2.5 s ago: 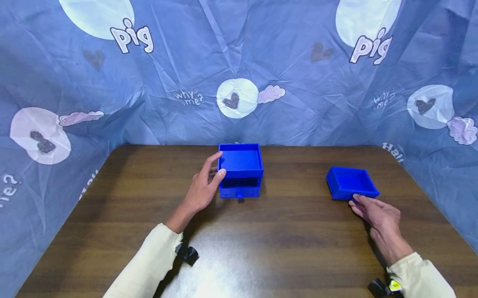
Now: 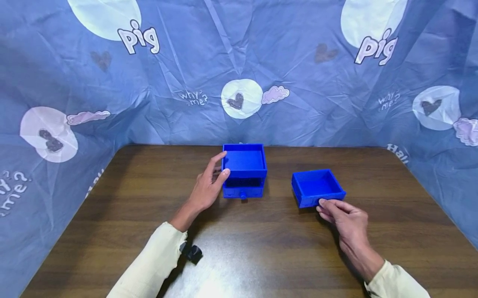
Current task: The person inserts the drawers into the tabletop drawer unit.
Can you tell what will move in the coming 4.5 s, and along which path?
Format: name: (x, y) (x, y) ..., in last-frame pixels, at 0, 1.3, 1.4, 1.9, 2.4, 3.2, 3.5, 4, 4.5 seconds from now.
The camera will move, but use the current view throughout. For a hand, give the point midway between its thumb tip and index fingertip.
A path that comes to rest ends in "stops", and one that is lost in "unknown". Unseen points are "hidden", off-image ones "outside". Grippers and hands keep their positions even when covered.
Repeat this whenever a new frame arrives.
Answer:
blue plastic drawer: (317, 188) (297, 196) (295, 196) (287, 201) (281, 204) (257, 208) (249, 207) (247, 203) (248, 201)
right hand: (315, 198) (295, 208) (294, 209) (286, 214) (280, 217) (258, 220) (251, 219) (247, 217) (247, 215)

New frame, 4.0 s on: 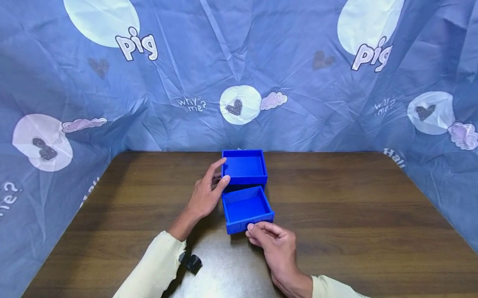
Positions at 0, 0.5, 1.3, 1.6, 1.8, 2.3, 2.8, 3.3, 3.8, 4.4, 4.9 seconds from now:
blue plastic drawer: (247, 209) (248, 207) (248, 203) (247, 201) (247, 201) (246, 198) (246, 194) (244, 192) (245, 191) stops
right hand: (247, 223) (248, 222) (246, 217) (245, 217) (245, 217) (243, 215) (241, 208) (239, 207) (241, 205) (241, 202) (240, 198)

